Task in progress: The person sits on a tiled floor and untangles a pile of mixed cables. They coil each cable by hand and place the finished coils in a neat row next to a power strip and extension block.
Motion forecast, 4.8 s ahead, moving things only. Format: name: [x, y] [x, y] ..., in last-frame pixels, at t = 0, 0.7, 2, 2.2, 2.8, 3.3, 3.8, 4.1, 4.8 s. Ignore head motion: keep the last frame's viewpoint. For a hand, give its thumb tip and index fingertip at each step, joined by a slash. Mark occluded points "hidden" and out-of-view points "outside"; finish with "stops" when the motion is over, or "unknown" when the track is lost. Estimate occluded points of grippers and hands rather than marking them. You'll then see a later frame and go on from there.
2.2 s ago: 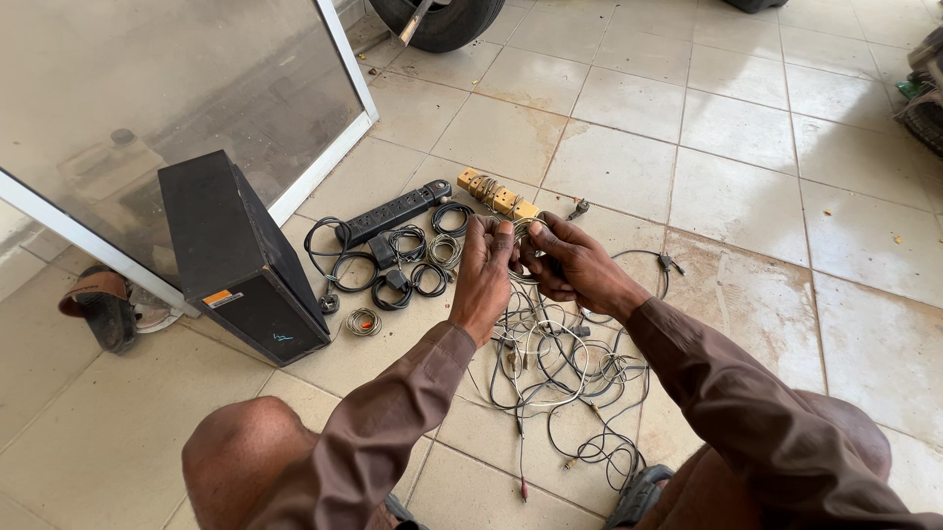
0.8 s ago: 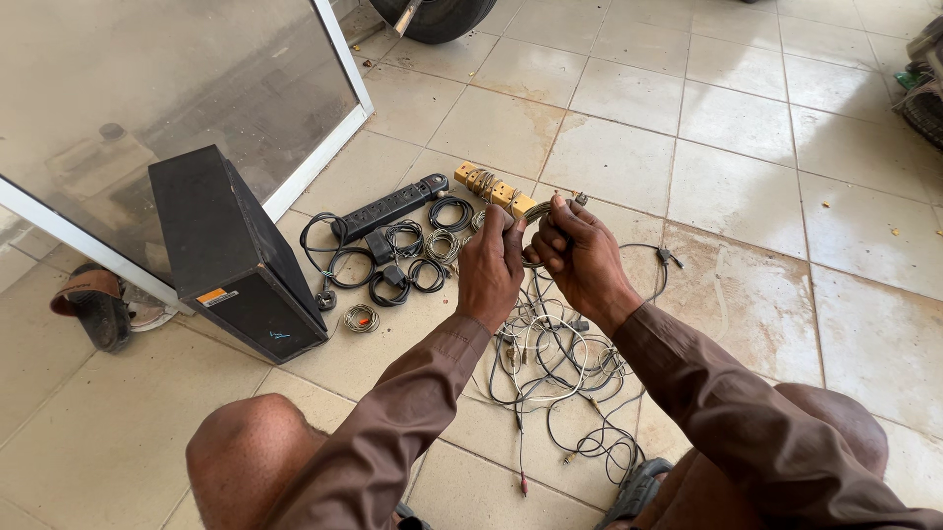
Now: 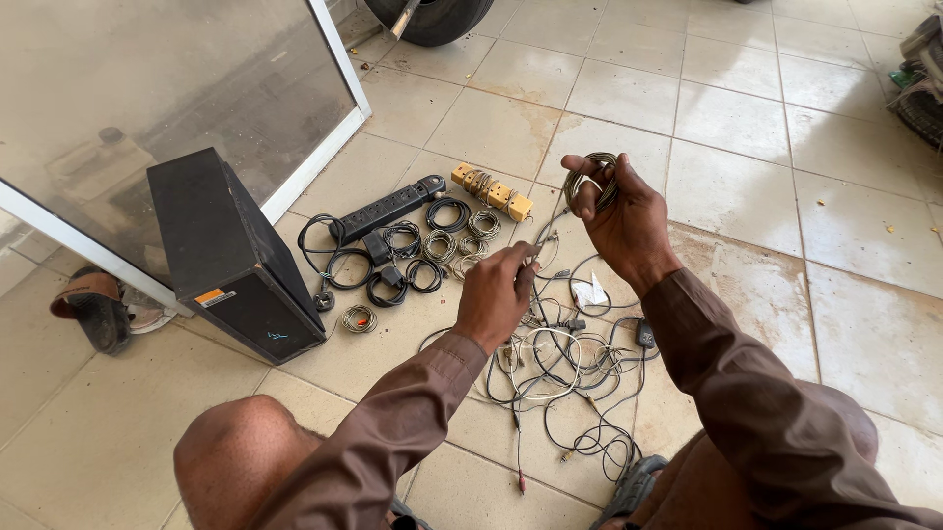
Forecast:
grey-beige thin cable coil: [592, 183] [560, 202] [545, 213] [564, 194] [596, 182] [543, 215] [502, 234] [534, 220] [561, 201]
left hand: [537, 263]/[534, 250] [563, 285]/[566, 274] [467, 205]/[457, 213] [479, 213]/[467, 224] [556, 296]/[554, 279] [557, 273]/[557, 268] [485, 213]/[484, 209] [482, 216]/[480, 220] [545, 294]/[554, 278]
right hand: [630, 154]/[588, 161] [616, 161]/[556, 195] [572, 172]/[507, 205] [620, 148]/[546, 177] [656, 144]/[601, 176] [576, 184]/[523, 213] [515, 240]/[488, 217] [559, 185]/[516, 207] [633, 157]/[551, 186]

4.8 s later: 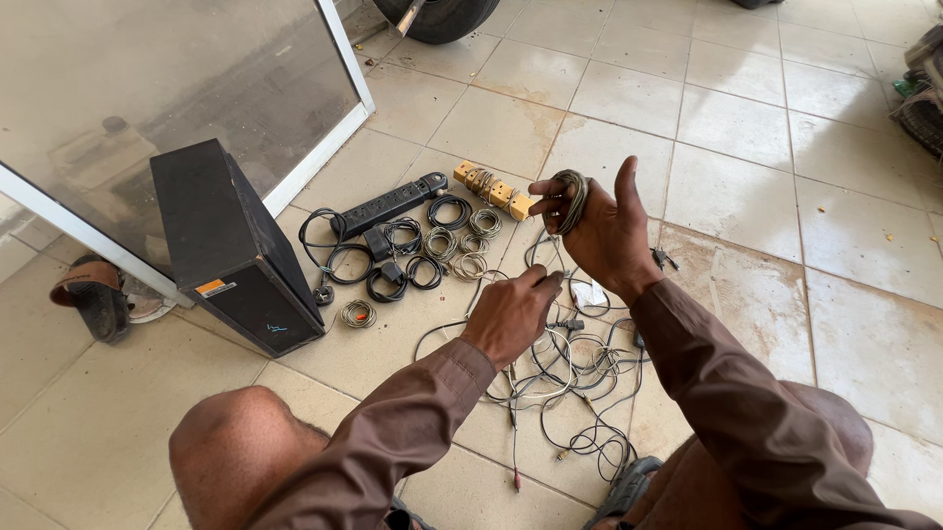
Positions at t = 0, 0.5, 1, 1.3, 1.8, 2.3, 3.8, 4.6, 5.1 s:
grey-beige thin cable coil: [566, 202] [515, 237] [536, 243] [549, 217] [548, 219] [512, 246] [522, 253] stops
left hand: [547, 294]/[557, 278] [517, 253]/[517, 241] [472, 221]/[467, 220] [518, 263]/[515, 252] [549, 284]/[552, 276] [519, 246]/[520, 240] [497, 234]/[500, 227] [514, 252]/[509, 228] [513, 244]/[508, 218]
right hand: [638, 159]/[556, 187] [529, 232]/[513, 228] [542, 211]/[513, 231] [579, 178]/[536, 205] [607, 174]/[535, 202] [548, 194]/[504, 242] [535, 213]/[538, 245] [535, 215]/[528, 242] [538, 208]/[522, 230]

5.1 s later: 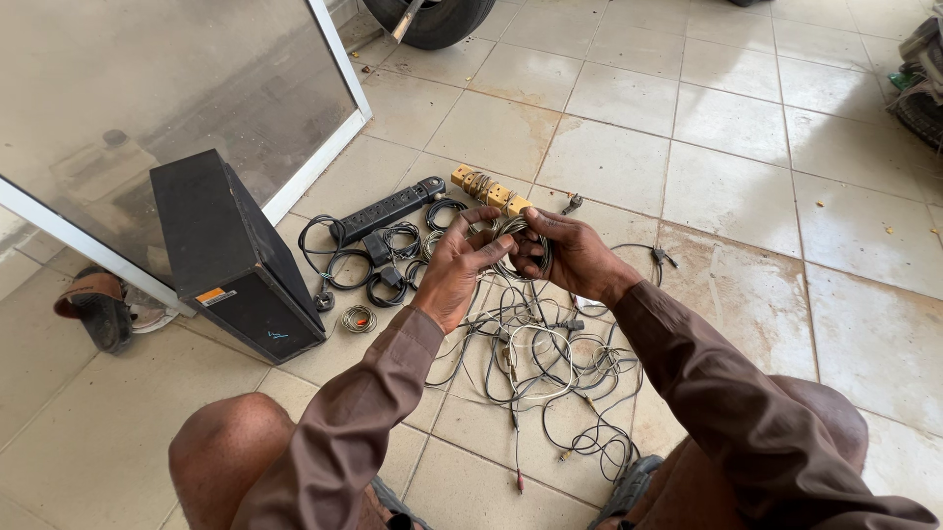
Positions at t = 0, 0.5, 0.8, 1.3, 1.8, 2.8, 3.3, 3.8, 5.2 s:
grey-beige thin cable coil: [522, 247] [518, 252] [522, 252] [515, 262] [523, 267] [433, 283] [448, 306] [446, 306] [428, 317]
tangled pile of mixed cables: [548, 359] [548, 359] [548, 359] [548, 359] [548, 359] [548, 359] [541, 356] [557, 378] [601, 367]
left hand: [510, 244]/[504, 219] [516, 240]/[507, 230] [516, 245]/[507, 232] [515, 251]/[508, 252] [523, 257]/[524, 260] [421, 289]/[422, 290] [440, 306]/[440, 307] [438, 306]/[438, 308] [419, 329]/[414, 329]
right hand: [534, 208]/[519, 230] [530, 209]/[512, 231] [534, 211]/[518, 233] [518, 218]/[506, 237] [533, 212]/[530, 248] [508, 301]/[512, 296] [482, 350]/[479, 324] [533, 373]/[514, 344] [442, 319]/[446, 311]

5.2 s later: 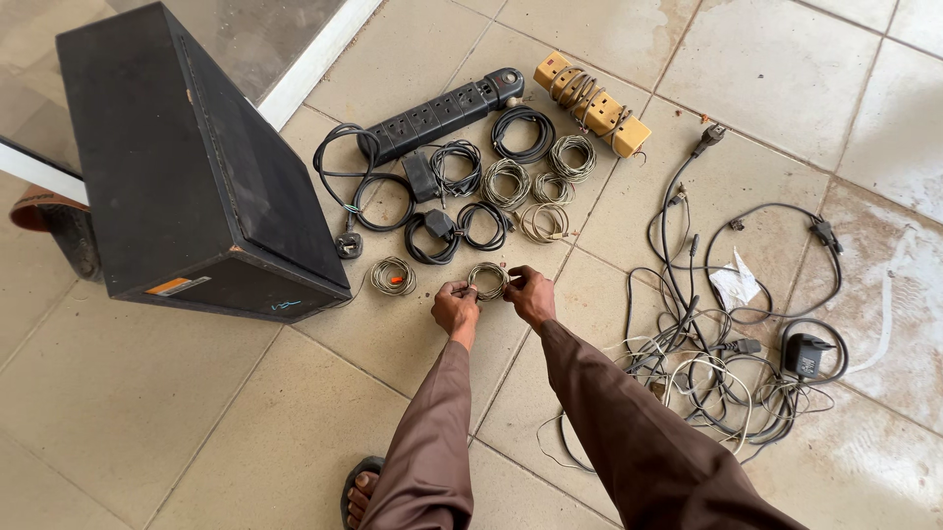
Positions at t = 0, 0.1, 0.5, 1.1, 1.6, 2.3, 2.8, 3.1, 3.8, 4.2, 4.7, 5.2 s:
short thick black cable: hidden hidden hidden hidden hidden hidden [626, 418] [659, 434] outside outside [940, 483] [926, 465]
left hand: [473, 290]/[467, 288] [470, 291]/[462, 283] [465, 300]/[450, 287] [538, 318]/[533, 319] [619, 352]/[613, 349] [612, 404]/[592, 351] [619, 425]/[610, 383] [650, 421]/[657, 393] [702, 370]/[703, 326] [735, 383]/[758, 363] [809, 397]/[803, 387] outside
right hand: [505, 285]/[510, 272] [502, 285]/[505, 268] [498, 298]/[502, 271] [580, 331]/[585, 317] [695, 391]/[698, 379] [640, 431]/[677, 404] [624, 424]/[622, 409] [656, 429]/[669, 414] outside outside outside outside/[938, 456]

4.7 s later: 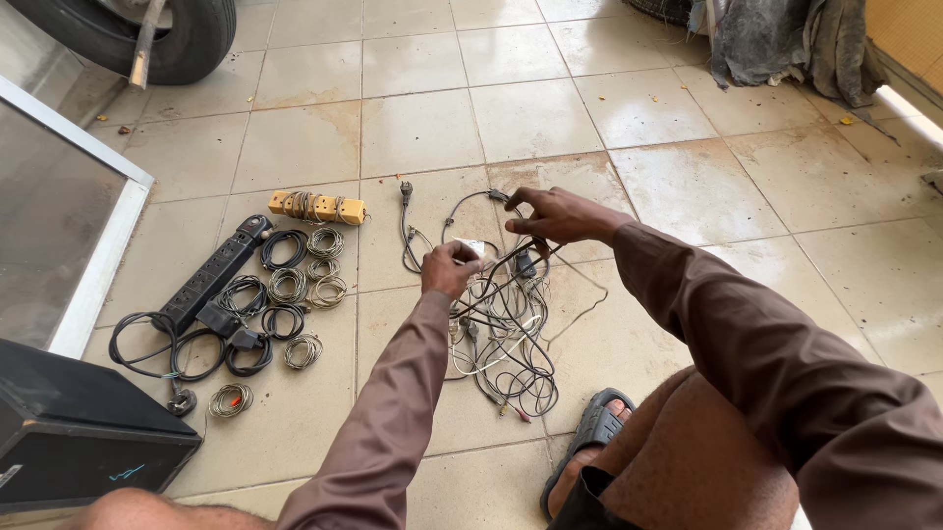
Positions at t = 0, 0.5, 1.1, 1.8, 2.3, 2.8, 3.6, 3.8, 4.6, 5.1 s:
short thick black cable: [511, 256] [503, 253] [529, 265] [519, 249] [499, 258] [500, 205] [400, 211] [446, 239] [450, 272] [424, 236]
left hand: [480, 265]/[475, 263] [497, 233]/[492, 226] [516, 267]/[512, 269] [506, 232]/[509, 241] [495, 314]/[485, 315] [469, 314]/[462, 294] [385, 188]/[403, 183] [447, 204]/[467, 199] [457, 264]/[460, 260] [442, 245]/[441, 243]
right hand: [512, 225]/[514, 215] [498, 208]/[510, 246] [525, 214]/[528, 229] [563, 224]/[554, 200] [519, 241]/[518, 250] [525, 167]/[522, 173] [503, 159]/[512, 148] [483, 156]/[466, 176] [478, 164]/[495, 151] [453, 249]/[447, 261]

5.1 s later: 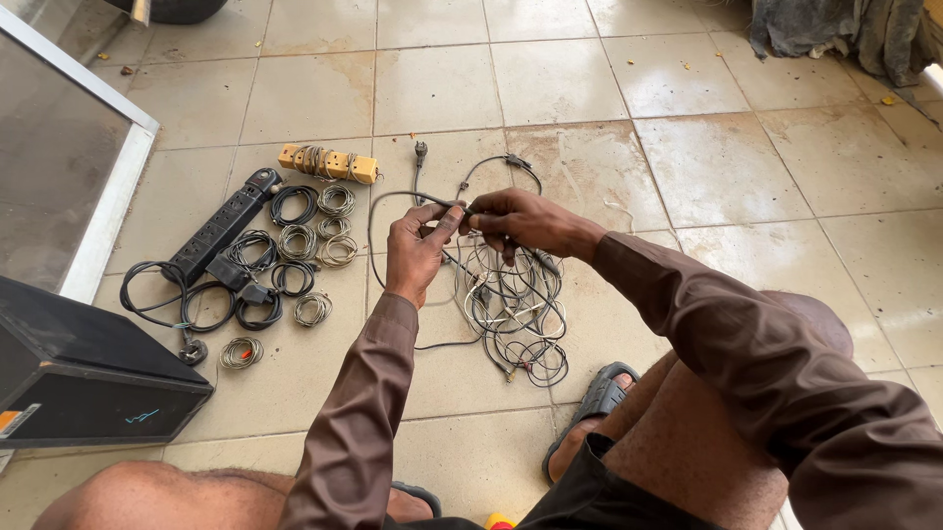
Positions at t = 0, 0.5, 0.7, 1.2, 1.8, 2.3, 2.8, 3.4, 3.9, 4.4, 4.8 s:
short thick black cable: [442, 203] [457, 163] [443, 130] [494, 125] [521, 144] [466, 199] [475, 223] [467, 213] [465, 217] [470, 233] [474, 228]
left hand: [460, 214]/[459, 212] [443, 219]/[441, 225] [408, 198]/[409, 205] [448, 225]/[442, 232] [503, 235]/[497, 242] [444, 193]/[445, 199] [456, 198]/[458, 211] [438, 189]/[458, 215] [426, 187]/[445, 216] [445, 198]/[455, 233] [429, 194]/[447, 222]
right hand: [473, 219]/[465, 231] [515, 137]/[504, 167] [525, 119]/[494, 136] [544, 68]/[523, 30] [482, 182]/[462, 173] [458, 190]/[462, 233] [456, 182]/[465, 210] [468, 182]/[463, 197] [473, 182]/[459, 194] [486, 204]/[477, 212] [467, 193]/[462, 191]

